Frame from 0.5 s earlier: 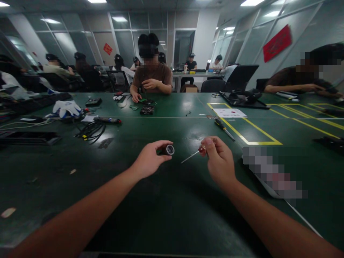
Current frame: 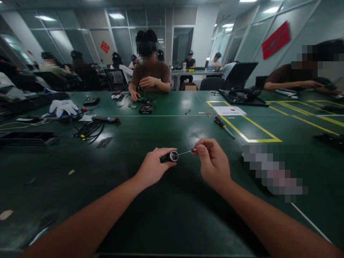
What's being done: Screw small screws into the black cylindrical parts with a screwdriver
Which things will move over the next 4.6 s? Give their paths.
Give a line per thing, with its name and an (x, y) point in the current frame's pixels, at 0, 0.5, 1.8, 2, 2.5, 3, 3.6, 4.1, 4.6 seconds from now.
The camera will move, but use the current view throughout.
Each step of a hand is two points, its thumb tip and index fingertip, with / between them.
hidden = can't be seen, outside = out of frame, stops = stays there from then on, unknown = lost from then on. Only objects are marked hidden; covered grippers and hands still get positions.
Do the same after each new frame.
small screwdriver with red and clear handle: (194, 150) (192, 150) (184, 148) (185, 151) (187, 149) (187, 151) (188, 148) (190, 147) (187, 152)
left hand: (174, 163)/(178, 150) (172, 161)/(176, 149) (169, 158)/(173, 147) stops
right hand: (198, 143)/(195, 146) (196, 146)/(193, 146) (185, 150)/(184, 144) (184, 153)/(183, 151) (188, 150)/(185, 143) (189, 150)/(186, 146) (191, 143)/(187, 144) (193, 142)/(190, 142) (189, 147)/(184, 149)

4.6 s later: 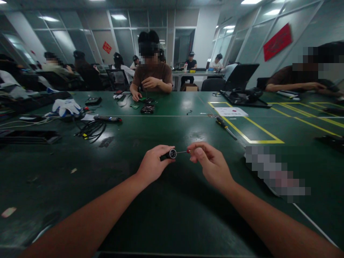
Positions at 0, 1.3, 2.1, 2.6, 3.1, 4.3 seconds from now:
right hand: (192, 147)/(187, 149) (197, 141)/(193, 142) (194, 143)/(188, 149) (194, 145)/(195, 143) (194, 146)/(190, 146) (193, 144)/(191, 143)

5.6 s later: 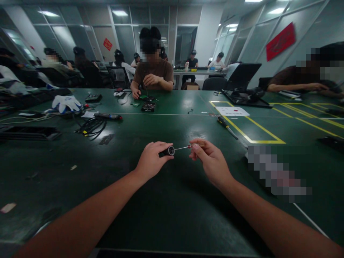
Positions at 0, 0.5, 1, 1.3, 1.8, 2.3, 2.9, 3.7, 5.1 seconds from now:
right hand: (192, 145)/(189, 142) (195, 142)/(194, 143) (199, 137)/(197, 141) (196, 139)/(194, 141) (196, 140)/(190, 143) (195, 139)/(191, 143) (196, 140)/(192, 142) (192, 144)/(190, 142) (198, 137)/(193, 141)

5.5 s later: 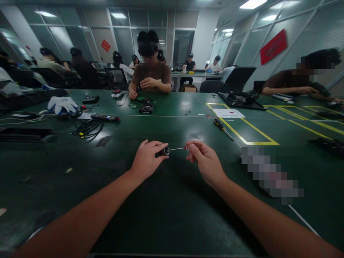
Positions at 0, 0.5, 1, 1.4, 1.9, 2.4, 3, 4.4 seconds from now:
right hand: (189, 143)/(186, 143) (192, 141)/(190, 144) (198, 137)/(195, 142) (192, 141)/(188, 144) (191, 142)/(187, 143) (191, 144)/(187, 143) (192, 143)/(189, 142) (190, 143)/(188, 146)

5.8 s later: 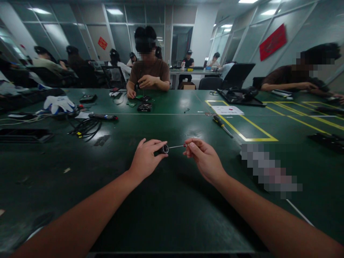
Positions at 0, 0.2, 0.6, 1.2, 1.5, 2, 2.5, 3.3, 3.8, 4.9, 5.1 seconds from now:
right hand: (188, 143)/(185, 142) (189, 144)/(185, 143) (187, 144)/(183, 144) (189, 140)/(186, 143) (195, 135)/(192, 139) (191, 140)/(187, 141) (191, 140)/(188, 142) (189, 142)/(186, 142) stops

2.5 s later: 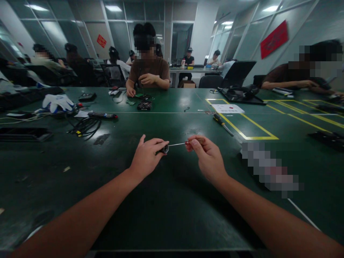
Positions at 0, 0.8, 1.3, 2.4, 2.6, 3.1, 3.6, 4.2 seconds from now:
small screwdriver with red and clear handle: (185, 143) (185, 144) (186, 145) (185, 143) (184, 145) (186, 144) (184, 147) (195, 143)
right hand: (192, 139)/(188, 140) (190, 140)/(187, 141) (190, 140)/(187, 142) (190, 140)/(187, 140) (188, 141)/(186, 141) (190, 141)/(187, 141) (187, 144)/(183, 144) (194, 138)/(191, 132)

